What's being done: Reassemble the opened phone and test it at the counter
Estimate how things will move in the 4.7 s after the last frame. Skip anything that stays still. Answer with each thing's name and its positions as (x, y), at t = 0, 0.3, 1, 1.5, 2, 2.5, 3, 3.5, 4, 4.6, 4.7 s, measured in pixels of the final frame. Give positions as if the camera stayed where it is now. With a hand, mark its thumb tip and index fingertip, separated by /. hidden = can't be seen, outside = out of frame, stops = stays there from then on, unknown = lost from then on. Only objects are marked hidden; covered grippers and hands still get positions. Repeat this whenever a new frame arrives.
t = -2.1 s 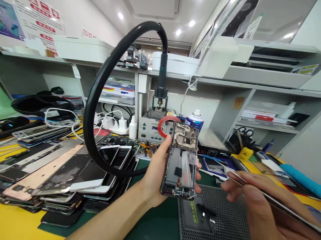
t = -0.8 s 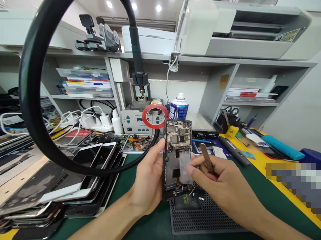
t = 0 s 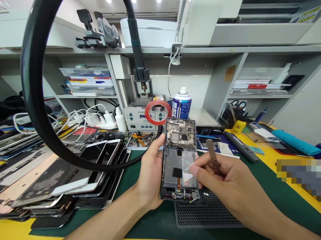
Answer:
opened phone chassis: (180, 160) (180, 161) (180, 163) (180, 163) (180, 162) (179, 163) (177, 158) (178, 156) (178, 158) (177, 155) (173, 152)
metal tweezers: (213, 158) (216, 160) (224, 168) (224, 162) (223, 159) (221, 156) (216, 149) (211, 153) (214, 159) (217, 149) (210, 151)
left hand: (167, 136)/(191, 138) (166, 135)/(196, 142) (163, 134)/(197, 144) (163, 133)/(195, 141) (164, 132)/(191, 139) (164, 131)/(193, 141) (189, 160)/(190, 150) (188, 167)/(189, 155) (177, 169)/(193, 144) (189, 160)/(191, 150) (187, 156)/(188, 147)
right hand: (191, 164)/(193, 176) (192, 167)/(195, 180) (194, 173)/(196, 188) (194, 171)/(198, 186) (193, 173)/(201, 186) (194, 171)/(200, 183) (193, 159)/(199, 172) (189, 163)/(192, 171) (200, 168)/(185, 172) (197, 157)/(209, 171) (188, 165)/(203, 172)

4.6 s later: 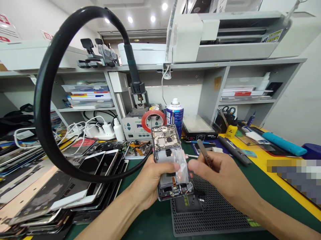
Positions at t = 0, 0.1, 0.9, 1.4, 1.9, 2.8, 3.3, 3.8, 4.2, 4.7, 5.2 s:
opened phone chassis: (171, 162) (167, 160) (174, 163) (179, 154) (181, 152) (181, 151) (181, 150) (177, 154) (177, 155) (176, 156) (179, 151)
metal tweezers: (205, 155) (200, 157) (196, 161) (199, 161) (201, 160) (202, 160) (202, 161) (199, 163) (195, 160) (193, 159) (197, 154)
left hand: (181, 167)/(183, 156) (180, 163)/(180, 154) (172, 158)/(179, 150) (170, 159)/(177, 153) (170, 162)/(179, 162) (172, 163)/(181, 161) (173, 166)/(183, 167) (168, 158)/(175, 151) (168, 156)/(174, 155) (167, 153)/(173, 152) (170, 156)/(173, 149)
right hand: (187, 163)/(200, 176) (180, 172)/(195, 177) (178, 173)/(186, 183) (183, 164)/(187, 175) (184, 166)/(178, 164) (185, 164)/(177, 158) (184, 166)/(179, 164) (183, 167)/(184, 176) (181, 165)/(183, 176) (181, 165)/(184, 178) (185, 160)/(190, 172)

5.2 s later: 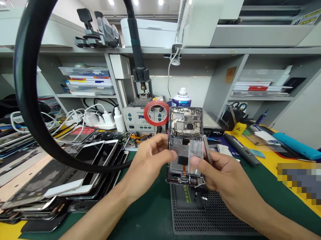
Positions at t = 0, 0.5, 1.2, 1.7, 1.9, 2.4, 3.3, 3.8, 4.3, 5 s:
opened phone chassis: (186, 145) (190, 142) (190, 141) (189, 146) (189, 145) (189, 146) (186, 146) (186, 145) (186, 143) (183, 147)
metal tweezers: (207, 150) (215, 150) (210, 148) (214, 156) (216, 155) (217, 157) (210, 148) (209, 147) (210, 147) (198, 145)
left hand: (174, 151)/(179, 143) (193, 170)/(198, 158) (196, 164)/(194, 157) (195, 178)/(203, 161) (193, 164)/(202, 157) (193, 167)/(204, 160) (194, 160)/(196, 156) (195, 165)/(197, 153) (193, 164)/(196, 154) (189, 156)/(192, 155)

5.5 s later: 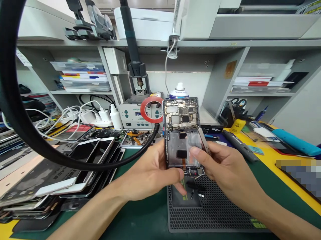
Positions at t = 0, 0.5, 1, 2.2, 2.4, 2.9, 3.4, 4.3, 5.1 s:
opened phone chassis: (183, 137) (183, 137) (183, 137) (185, 145) (185, 145) (181, 141) (174, 134) (158, 121) (168, 196)
metal tweezers: (204, 141) (209, 146) (212, 148) (207, 139) (207, 138) (202, 139) (204, 135) (192, 166) (204, 146)
small black and silver phone module: (198, 189) (198, 189) (198, 189) (198, 189) (198, 189) (198, 189) (198, 189) (192, 182) (199, 163)
left hand: (190, 173)/(192, 150) (192, 168)/(190, 153) (193, 168)/(192, 154) (186, 167)/(195, 158) (189, 172)/(193, 159) (190, 168)/(188, 154) (180, 159)/(181, 138) (164, 147)/(164, 129) outside/(174, 217)
right hand: (191, 148)/(192, 161) (193, 151)/(192, 163) (194, 151)/(193, 163) (195, 146)/(192, 158) (195, 144)/(193, 158) (191, 144)/(189, 156) (195, 139)/(202, 155) (194, 177)/(203, 184) (200, 157)/(207, 161)

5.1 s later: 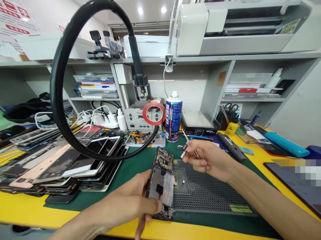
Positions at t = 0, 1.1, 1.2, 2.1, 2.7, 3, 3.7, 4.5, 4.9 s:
metal tweezers: (190, 142) (188, 143) (186, 145) (183, 145) (183, 143) (184, 145) (185, 139) (183, 138) (184, 137)
small black and silver phone module: (184, 154) (167, 146) (165, 147) (169, 148) (172, 146) (182, 146) (179, 147) (175, 146) (175, 139)
left hand: (167, 208)/(163, 194) (173, 144)/(169, 152) (172, 145)/(169, 153) (172, 154)/(174, 154) (170, 157)/(175, 150) unknown
right hand: (187, 151)/(192, 153) (175, 153)/(177, 151) (173, 155)/(176, 153) (176, 149)/(175, 159) (179, 147)/(178, 156) (177, 152)/(184, 157) (179, 146)/(181, 154) (178, 142)/(178, 153) (182, 138)/(182, 153)

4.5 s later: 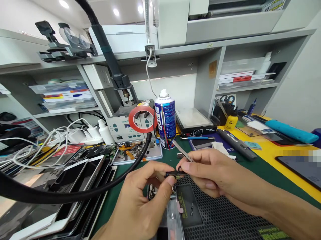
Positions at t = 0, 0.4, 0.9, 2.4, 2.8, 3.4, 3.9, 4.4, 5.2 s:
metal tweezers: (184, 152) (185, 149) (188, 158) (186, 156) (185, 157) (184, 163) (190, 182) (191, 177) (177, 171)
small black and silver phone module: (175, 173) (174, 162) (173, 168) (175, 178) (179, 183) (180, 188) (164, 174) (156, 172) hidden
tiny metal bracket: (192, 209) (192, 209) (192, 209) (192, 209) (192, 209) (192, 209) (192, 209) (197, 199) (178, 189)
left hand: (173, 177)/(177, 177) (160, 173)/(170, 166) (163, 176)/(169, 167) (166, 182)/(174, 179) (177, 178)/(180, 192) (180, 184)/(179, 200) (163, 169)/(162, 180) (156, 169)/(157, 176) outside
right hand: (179, 160)/(181, 174) (182, 153)/(185, 175) (176, 174)/(178, 178) (176, 169)/(178, 180) (175, 173)/(184, 189) (178, 179)/(187, 192) (195, 206)/(200, 205) (195, 201)/(200, 203) (172, 196)/(177, 193)

